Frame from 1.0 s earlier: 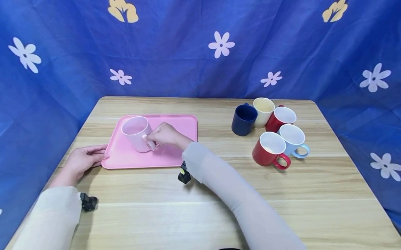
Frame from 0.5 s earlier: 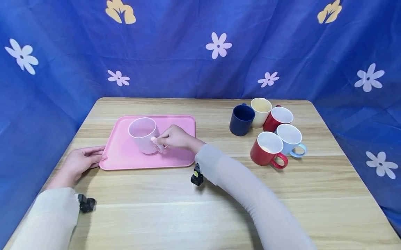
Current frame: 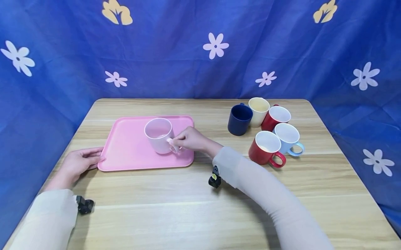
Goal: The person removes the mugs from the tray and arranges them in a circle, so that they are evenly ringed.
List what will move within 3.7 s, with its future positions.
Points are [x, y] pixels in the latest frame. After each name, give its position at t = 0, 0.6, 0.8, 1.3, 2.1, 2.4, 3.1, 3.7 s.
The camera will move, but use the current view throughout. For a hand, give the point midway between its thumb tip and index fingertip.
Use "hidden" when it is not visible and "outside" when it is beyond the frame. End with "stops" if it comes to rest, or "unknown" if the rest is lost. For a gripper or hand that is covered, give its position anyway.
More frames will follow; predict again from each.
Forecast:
pink mug: [160, 135] [182, 135] [190, 136] [207, 136] [224, 139] [230, 139] [239, 138] [240, 138]
right hand: [161, 147] [181, 146] [188, 146] [204, 148] [219, 152] [222, 152] [228, 150] [230, 150]

